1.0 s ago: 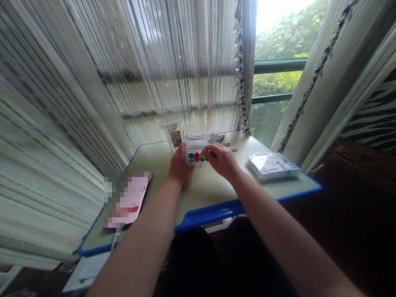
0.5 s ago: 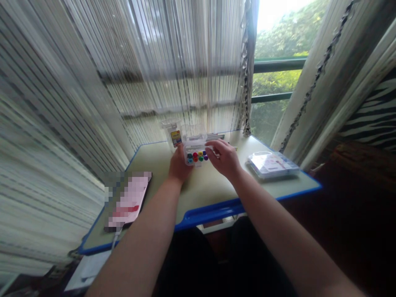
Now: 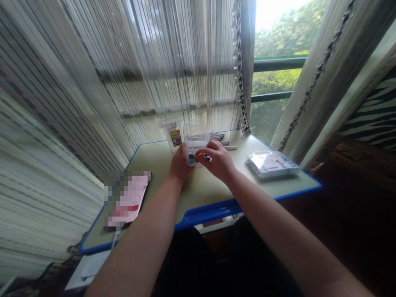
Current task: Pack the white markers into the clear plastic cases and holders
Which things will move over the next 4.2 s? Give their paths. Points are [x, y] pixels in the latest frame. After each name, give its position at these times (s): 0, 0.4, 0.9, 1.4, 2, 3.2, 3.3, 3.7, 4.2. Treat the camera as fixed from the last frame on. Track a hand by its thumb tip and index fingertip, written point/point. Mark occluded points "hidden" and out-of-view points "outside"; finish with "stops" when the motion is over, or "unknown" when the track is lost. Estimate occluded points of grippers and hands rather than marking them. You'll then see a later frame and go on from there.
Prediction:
right hand: [197, 155]/[196, 155] [199, 154]/[193, 156] [197, 156]/[195, 155] [205, 148]/[201, 144] [195, 157]/[191, 155] [214, 154]/[213, 149] [214, 156]/[212, 152] [217, 157]/[215, 154] [212, 151]/[210, 148]

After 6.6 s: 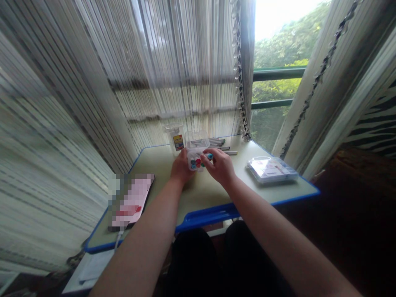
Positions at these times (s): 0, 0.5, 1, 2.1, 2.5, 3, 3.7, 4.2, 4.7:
clear lidded case of colored markers: [197, 159] [196, 159] [195, 153] [193, 154] [199, 157] [203, 153] [190, 156] [192, 151] [194, 154]
white marker with teal end: [209, 157] [208, 157] [237, 135] [215, 158] hidden hidden hidden [215, 155] [215, 155]
left hand: [197, 161]/[191, 154] [196, 161]/[191, 154] [191, 159]/[185, 151] [189, 160]/[184, 151] [195, 160]/[189, 151] [203, 163]/[198, 143] [173, 135]/[187, 133] [167, 136]/[177, 131] [187, 141]/[178, 131]
right hand: [202, 156]/[202, 155] [204, 156]/[203, 154] [253, 141]/[248, 132] [222, 152]/[224, 156] [202, 169]/[202, 150] [200, 163]/[203, 151] [199, 165]/[200, 148] [197, 165]/[198, 153] [197, 164]/[195, 151]

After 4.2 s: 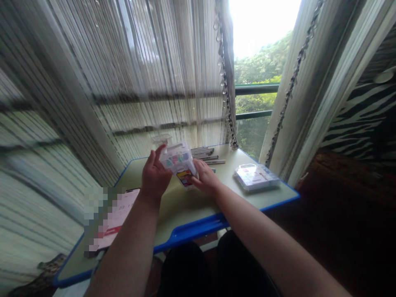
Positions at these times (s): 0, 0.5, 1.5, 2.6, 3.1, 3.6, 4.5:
clear lidded case of colored markers: [180, 163] [182, 167] [177, 165] [167, 164] [161, 167] [166, 170] [164, 168]
left hand: [153, 150]/[165, 145] [174, 155]/[166, 145] [167, 154]/[163, 148] [155, 152]/[152, 149] [142, 136]/[160, 147] unknown
right hand: [186, 177]/[187, 165] [185, 176]/[184, 163] [175, 170]/[183, 155] [168, 176]/[173, 156] [164, 185]/[167, 160] [170, 185]/[170, 160] [171, 184]/[170, 161]

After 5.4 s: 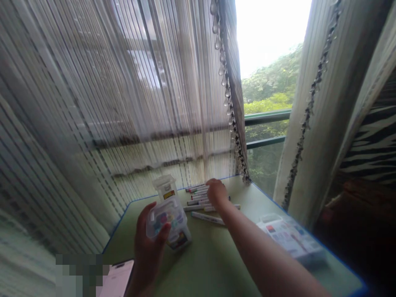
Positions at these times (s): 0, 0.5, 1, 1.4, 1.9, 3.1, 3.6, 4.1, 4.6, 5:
clear lidded case of colored markers: [170, 225] [173, 222] [174, 221] [175, 223] [174, 224] [183, 227] [172, 224] [174, 232] [183, 234] [184, 233]
white marker with green end: hidden hidden [217, 193] [228, 197] outside hidden [233, 212] [230, 209] [230, 210] [236, 208]
left hand: [169, 218]/[155, 206] [174, 219]/[161, 205] [176, 218]/[163, 203] [176, 217]/[162, 201] [175, 217]/[160, 201] [184, 219]/[168, 201] [168, 217]/[151, 206] [158, 215]/[152, 207] [180, 221]/[169, 201] [191, 230]/[160, 206]
right hand: [212, 188]/[206, 186] [222, 190]/[219, 190] [231, 195]/[227, 191] [239, 193]/[238, 190] [229, 251]/[219, 244] [239, 262]/[236, 253] [240, 191]/[242, 190] [234, 199]/[235, 193] [225, 207]/[224, 199] [225, 206]/[226, 197]

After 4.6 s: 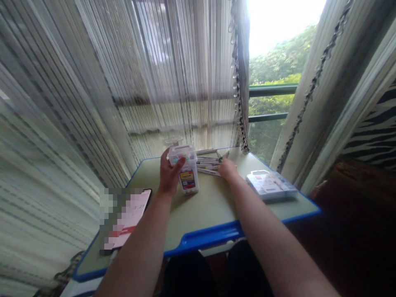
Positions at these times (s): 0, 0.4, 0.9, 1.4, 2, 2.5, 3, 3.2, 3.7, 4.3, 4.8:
clear lidded case of colored markers: [186, 169] [186, 169] [191, 169] [191, 168] [192, 167] [192, 166] [190, 168] [191, 167] [189, 169] [191, 169] [196, 166]
white marker with green end: [224, 156] [229, 155] [229, 155] [229, 155] [229, 155] [242, 151] [238, 153] [236, 154] [232, 157] stops
left hand: [184, 157]/[175, 148] [192, 169]/[168, 148] [196, 171]/[185, 153] [186, 161]/[181, 154] [187, 157]/[180, 152] [186, 160]/[178, 152] [195, 167]/[182, 152] [197, 166]/[182, 152] [197, 165]/[183, 153] [192, 159]/[184, 152] [204, 166]/[191, 157]
right hand: [221, 165]/[220, 160] [221, 165]/[222, 159] [219, 163]/[220, 159] [200, 160]/[191, 163] [194, 163]/[190, 167] [237, 158]/[234, 156] unknown

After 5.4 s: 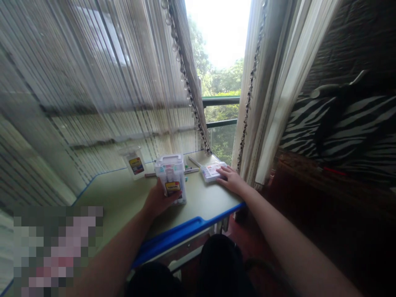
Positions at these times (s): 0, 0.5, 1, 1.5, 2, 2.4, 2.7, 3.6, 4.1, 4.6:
clear lidded case of colored markers: [172, 180] [188, 150] [210, 148] [199, 149] [201, 152] stops
left hand: [178, 192]/[171, 181] [198, 164]/[186, 155] [213, 156]/[205, 148] [203, 157]/[195, 151] unknown
right hand: [217, 180]/[215, 170] [223, 179]/[218, 174] [225, 176]/[219, 175] [222, 178]/[216, 173] [224, 179]/[214, 168] [225, 179]/[218, 168] [219, 185]/[213, 176] [167, 185]/[162, 183] [168, 185]/[164, 181] [171, 184]/[169, 177]

